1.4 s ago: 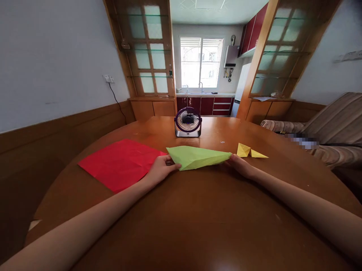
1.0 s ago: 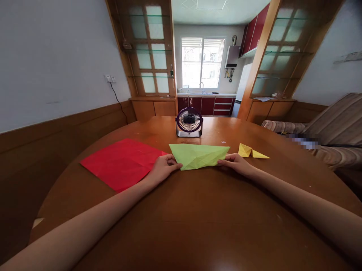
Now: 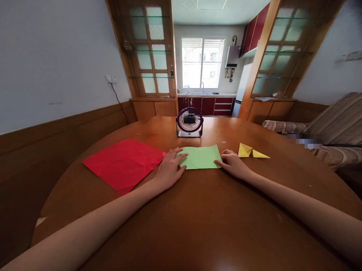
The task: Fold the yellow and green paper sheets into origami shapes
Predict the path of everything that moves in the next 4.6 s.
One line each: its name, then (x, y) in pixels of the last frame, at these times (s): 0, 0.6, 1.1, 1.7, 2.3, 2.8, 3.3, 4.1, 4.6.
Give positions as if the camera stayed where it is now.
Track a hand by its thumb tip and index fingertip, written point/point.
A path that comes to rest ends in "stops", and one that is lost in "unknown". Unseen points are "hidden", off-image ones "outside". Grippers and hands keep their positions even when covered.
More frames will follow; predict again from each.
left hand: (184, 165)/(188, 155) (199, 178)/(197, 164) (191, 167)/(183, 158) (184, 165)/(181, 158) (186, 166)/(181, 155) (185, 166)/(187, 165) (184, 167)/(187, 166) (191, 173)/(195, 163) (199, 185)/(198, 167)
right hand: (214, 161)/(225, 166) (214, 161)/(225, 166) (215, 161)/(224, 166) (215, 161)/(224, 165) (207, 176)/(197, 165) (209, 169)/(205, 171) (206, 182)/(197, 176) stops

